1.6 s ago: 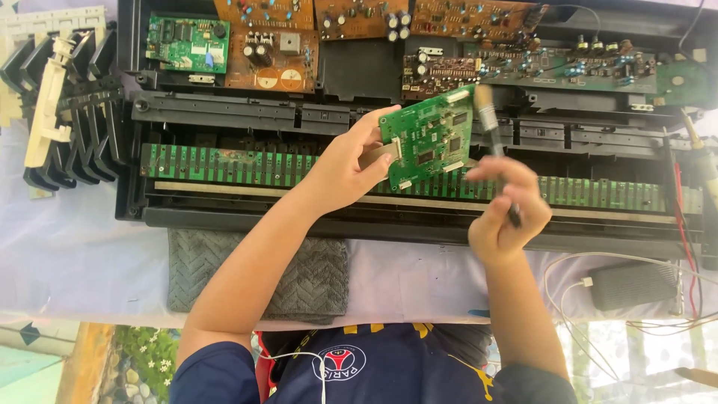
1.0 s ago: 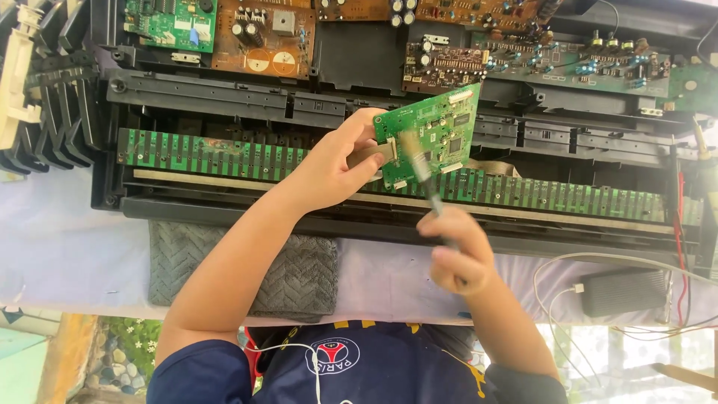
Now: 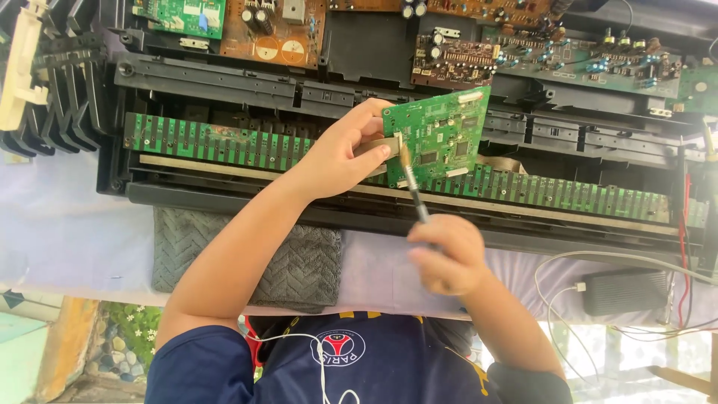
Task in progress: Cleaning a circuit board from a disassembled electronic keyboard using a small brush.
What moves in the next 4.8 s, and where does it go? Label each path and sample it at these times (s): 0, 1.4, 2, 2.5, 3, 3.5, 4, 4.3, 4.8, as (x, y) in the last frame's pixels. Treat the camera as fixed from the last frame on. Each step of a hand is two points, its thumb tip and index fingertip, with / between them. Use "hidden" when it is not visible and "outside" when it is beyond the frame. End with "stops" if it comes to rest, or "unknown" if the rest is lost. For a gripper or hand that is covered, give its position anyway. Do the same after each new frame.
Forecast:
green circuit board with ribbon cable: (435, 138) (437, 132) (436, 133) (436, 131) (435, 131) (448, 139) (452, 176) (462, 186) (481, 173)
small black-handled brush: (420, 205) (483, 207) (403, 234) (432, 224) (444, 219) (557, 164) (544, 165) (559, 186) (559, 208)
left hand: (385, 151)/(406, 121) (391, 149)/(407, 113) (391, 149)/(405, 112) (391, 148)/(405, 112) (391, 148)/(403, 111) (393, 159)/(414, 125) (401, 161)/(422, 141) (409, 172)/(373, 166) (412, 206)/(444, 196)
right hand: (431, 257)/(416, 253) (472, 251)/(468, 230) (408, 299)/(402, 276) (424, 279)/(422, 256) (438, 267)/(435, 241) (519, 185)/(542, 165) (491, 195)/(488, 178) (487, 204)/(494, 199) (471, 223)/(477, 206)

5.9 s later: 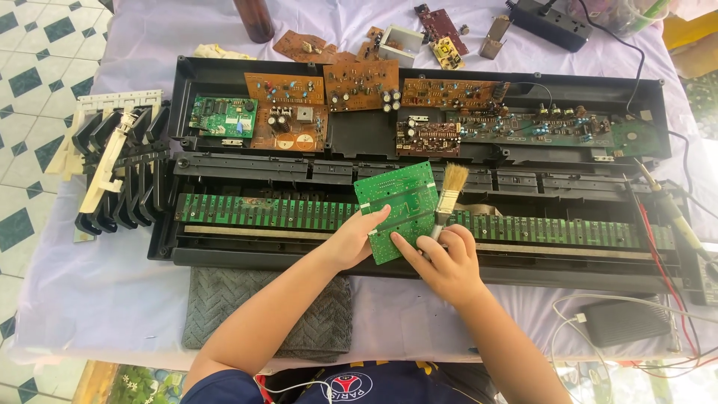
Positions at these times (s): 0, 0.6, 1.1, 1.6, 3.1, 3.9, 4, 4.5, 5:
small black-handled brush: (440, 222) (430, 221) (422, 229) (417, 246) (450, 263) (428, 249) (420, 257) (434, 200) (428, 191)
left hand: (390, 207)/(410, 199) (363, 187)/(409, 198) (359, 202)/(374, 238) (365, 211)/(401, 231) (364, 207)/(375, 241) (366, 215)/(376, 249) (372, 220)/(379, 251) (360, 215)/(374, 248) (357, 213)/(372, 235)
right hand: (429, 243)/(397, 237) (397, 263)/(395, 239) (486, 256)/(439, 227) (465, 278)/(418, 261) (461, 295)/(435, 279) (476, 275)/(431, 256) (468, 281)/(421, 261) (446, 212)/(417, 205) (437, 193)/(413, 194)

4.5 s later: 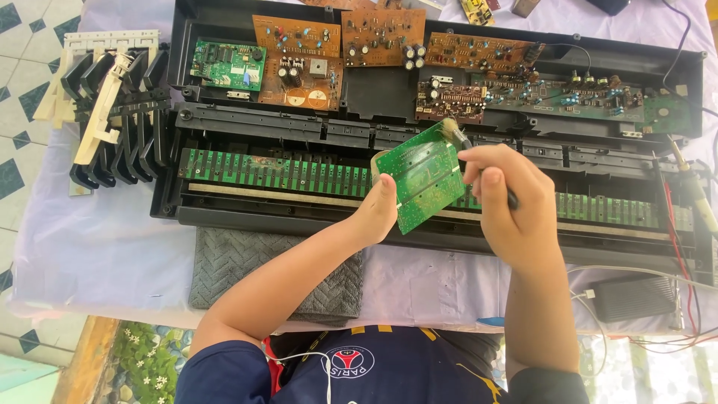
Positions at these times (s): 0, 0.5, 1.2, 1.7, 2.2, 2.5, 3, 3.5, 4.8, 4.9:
green circuit board with ribbon cable: (421, 176) (416, 176) (414, 173) (410, 168) stops
small black-handled brush: (480, 163) (473, 153) (470, 153) (427, 195) (433, 203) (438, 201) (436, 222) (435, 220) (427, 221) (429, 223)
left hand: (378, 181)/(389, 215) (376, 177)/(387, 202) (366, 171)/(385, 170) (360, 165)/(372, 164) (360, 164)/(373, 173) (359, 161)/(371, 164) (355, 161)/(366, 167) (357, 159)/(369, 167) stops
right hand: (497, 177)/(456, 169) (486, 154)/(453, 156) (472, 161)/(446, 164) (453, 189)/(420, 196) (449, 210)/(419, 215) (445, 210)/(423, 208) (445, 228)/(416, 227) (441, 233)/(417, 228) (420, 234)/(402, 226) (430, 228)/(409, 225)

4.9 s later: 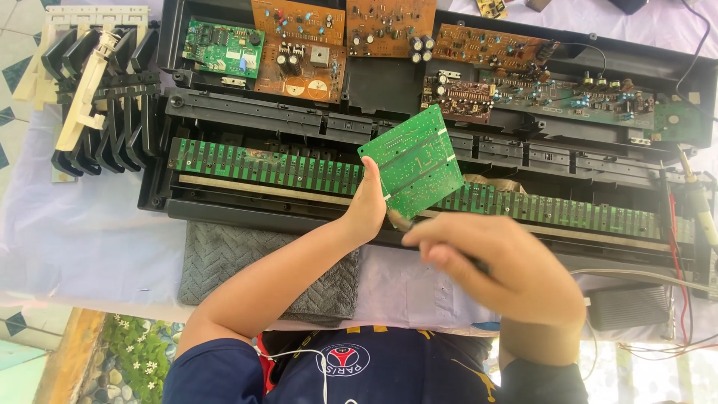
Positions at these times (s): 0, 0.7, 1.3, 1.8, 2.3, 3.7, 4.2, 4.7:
small black-handled brush: (435, 240) (475, 207) (461, 219) (445, 218) (437, 202) (480, 154) (477, 182) (443, 201)
left hand: (362, 159)/(372, 161) (362, 158)/(372, 159) (363, 158)/(372, 158) (364, 158)/(375, 156) (361, 161)/(395, 162) (419, 176)/(430, 158) (420, 179)/(433, 166) (419, 177)/(427, 166)
right hand: (437, 247)/(414, 240) (465, 195)/(447, 187) (444, 216)/(426, 212) (440, 224)/(416, 223) (457, 213)/(422, 206) (486, 169)/(453, 172) (510, 169)/(465, 181) (476, 214)/(434, 214)

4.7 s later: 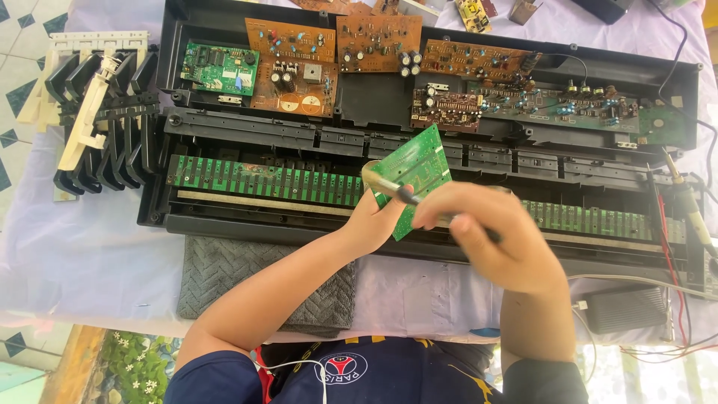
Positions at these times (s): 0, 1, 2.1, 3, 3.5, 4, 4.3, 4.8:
green circuit board with ribbon cable: (412, 180) (407, 175) (417, 186) (417, 165) (422, 146) stops
small black-handled brush: (429, 206) (437, 234) (502, 161) (496, 194) (490, 156) (443, 157) (415, 178) (423, 165)
left hand: (410, 186)/(418, 175) (358, 168)/(370, 167) (364, 159)/(451, 187) (360, 156)/(389, 136) (368, 158)/(382, 140) (371, 151)/(379, 155) (370, 150)/(384, 153) (372, 152)/(387, 137)
right hand: (458, 218)/(421, 219) (453, 229)/(428, 235) (496, 172)/(449, 169) (458, 190)/(490, 204) (467, 152)/(476, 161) (450, 209)/(429, 198) (446, 229)/(403, 231) (438, 216)/(410, 216)

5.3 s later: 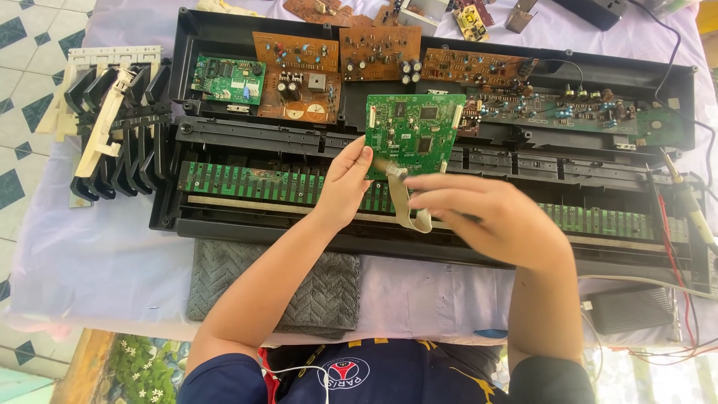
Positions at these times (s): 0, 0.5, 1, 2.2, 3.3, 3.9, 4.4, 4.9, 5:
green circuit board with ribbon cable: (413, 136) (398, 125) (408, 137) (403, 132) (416, 140) (411, 134) (407, 134) (413, 139) (413, 138)
small black-handled brush: (429, 193) (420, 182) (468, 152) (463, 163) (444, 158) (414, 206) (412, 181) (455, 133) (451, 143)
left hand: (362, 152)/(373, 136) (359, 146)/(356, 130) (366, 147)/(363, 134) (362, 147)/(358, 132) (373, 152)/(379, 138) (358, 151)/(371, 135) (369, 150)/(379, 135) (368, 152)/(370, 137) (368, 151)/(368, 137)
right hand: (434, 210)/(411, 207) (446, 220)/(410, 213) (486, 185)/(461, 174) (481, 202)/(445, 191) (467, 201)/(437, 196) (427, 218)/(404, 220) (439, 221)/(404, 234) (469, 181)/(432, 196) (460, 188)/(432, 202)

